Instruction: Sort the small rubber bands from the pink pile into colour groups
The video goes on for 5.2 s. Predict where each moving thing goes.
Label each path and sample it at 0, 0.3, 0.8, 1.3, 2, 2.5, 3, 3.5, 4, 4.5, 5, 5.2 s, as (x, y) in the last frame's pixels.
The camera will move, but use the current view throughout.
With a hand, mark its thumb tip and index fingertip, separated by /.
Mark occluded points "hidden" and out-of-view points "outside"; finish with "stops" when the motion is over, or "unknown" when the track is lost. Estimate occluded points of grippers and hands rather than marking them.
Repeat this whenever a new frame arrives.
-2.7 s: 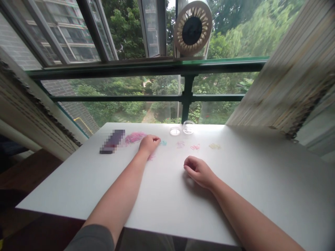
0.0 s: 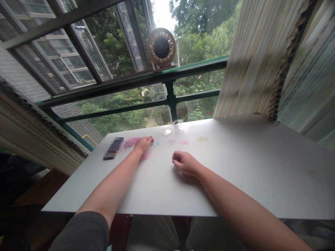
small blue rubber band: hidden hidden hidden hidden hidden hidden hidden hidden (133, 145) (172, 152) (173, 158) (171, 157)
left hand: (152, 137)/(154, 142) (151, 136)/(154, 140) (149, 134)/(152, 136) (151, 141)/(149, 138) (154, 143)/(153, 141) (140, 138)/(142, 138) (129, 152)/(130, 149) (135, 146)/(136, 146) (132, 146)/(133, 146) (170, 153)/(173, 154) (170, 158)/(172, 162) (168, 157)/(170, 160)
right hand: (175, 162)/(174, 163) (175, 162)/(175, 163) (175, 163)/(174, 164) (175, 163)/(175, 163) (175, 162)/(174, 163) (175, 163)/(175, 164) (175, 163)/(176, 165) (174, 163)/(176, 165) (174, 163)/(176, 165) (175, 158)/(175, 156) (176, 159)/(175, 159) (176, 160)/(175, 160)

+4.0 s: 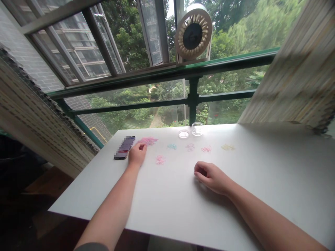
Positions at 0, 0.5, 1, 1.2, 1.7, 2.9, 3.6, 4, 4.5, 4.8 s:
small blue rubber band: (147, 146) (195, 160) (195, 167) (193, 166) (195, 168) stops
left hand: (145, 146)/(145, 146) (193, 161)/(196, 163) (193, 167)/(194, 171) (190, 166)/(192, 169) (192, 168)/(194, 170) stops
right hand: (198, 174)/(199, 177) (199, 167)/(199, 165) (199, 169)/(199, 169) stops

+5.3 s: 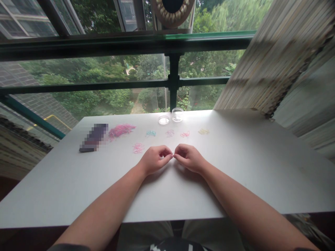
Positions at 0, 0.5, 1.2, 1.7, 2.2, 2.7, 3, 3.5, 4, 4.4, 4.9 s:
small blue rubber band: (173, 155) (173, 154) (173, 154) (173, 155) (172, 154) (171, 154) (154, 137) (150, 130) (147, 130) hidden hidden
left hand: (171, 157)/(172, 157) (171, 156)/(171, 156) (171, 156)/(173, 154) (171, 155)/(172, 154) (170, 155)/(171, 152) (169, 154)/(170, 154) (153, 137)/(154, 137) (148, 131)/(149, 131) (143, 130)/(147, 131) (132, 129)/(133, 129) (115, 140)/(117, 139)

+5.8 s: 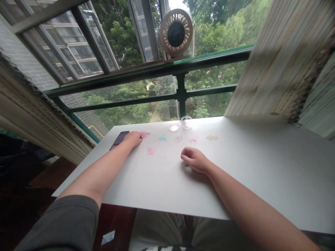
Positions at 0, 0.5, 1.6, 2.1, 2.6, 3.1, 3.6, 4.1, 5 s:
small yellow rubber band: hidden (145, 130) (182, 152) (183, 151) (183, 152) (183, 152) (183, 152) (183, 151) (197, 140)
left hand: (142, 140)/(143, 141) (144, 129)/(144, 129) (181, 152)/(182, 153) stops
right hand: (183, 157)/(183, 159) (182, 158)/(183, 160) (185, 153)/(185, 156) (186, 152)/(185, 155) (186, 153)/(185, 154) (185, 153)/(184, 155) (186, 153)/(185, 153) (186, 152)/(186, 154) (200, 142)/(198, 144)

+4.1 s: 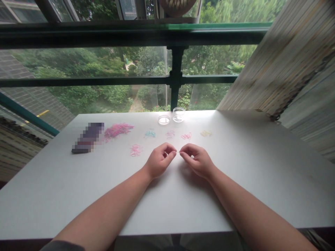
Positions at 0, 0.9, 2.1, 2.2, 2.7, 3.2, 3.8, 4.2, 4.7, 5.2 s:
small yellow rubber band: (178, 153) (194, 139) (210, 133) (209, 133) (207, 134) hidden hidden hidden hidden hidden
left hand: (176, 153)/(176, 154) (176, 153)/(175, 155) (177, 156)/(176, 157) (177, 156)/(176, 157) (177, 156)/(175, 157) (177, 156)/(175, 158) (178, 156)/(176, 158) (171, 152)/(171, 154) (112, 145)/(109, 142) (113, 142)/(112, 143)
right hand: (182, 154)/(181, 156) (197, 142)/(195, 143) (212, 135)/(209, 135) (212, 135)/(208, 134) (213, 136)/(207, 135) (215, 136)/(210, 128) (208, 132)/(213, 141) (190, 144)/(200, 150) (189, 149)/(196, 154) (188, 150)/(194, 155)

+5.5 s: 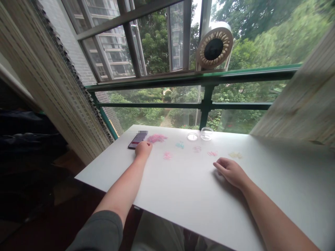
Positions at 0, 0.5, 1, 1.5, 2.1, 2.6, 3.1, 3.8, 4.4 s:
small pink rubber band: hidden (151, 143) (200, 157) (201, 164) (201, 165) (201, 166) (199, 165) stops
left hand: (151, 145)/(151, 146) (150, 143)/(151, 144) (198, 156)/(198, 159) (199, 163)/(198, 166) stops
right hand: (214, 164)/(219, 170) (214, 164)/(218, 170) (198, 165)/(199, 162) (202, 165)/(203, 168) stops

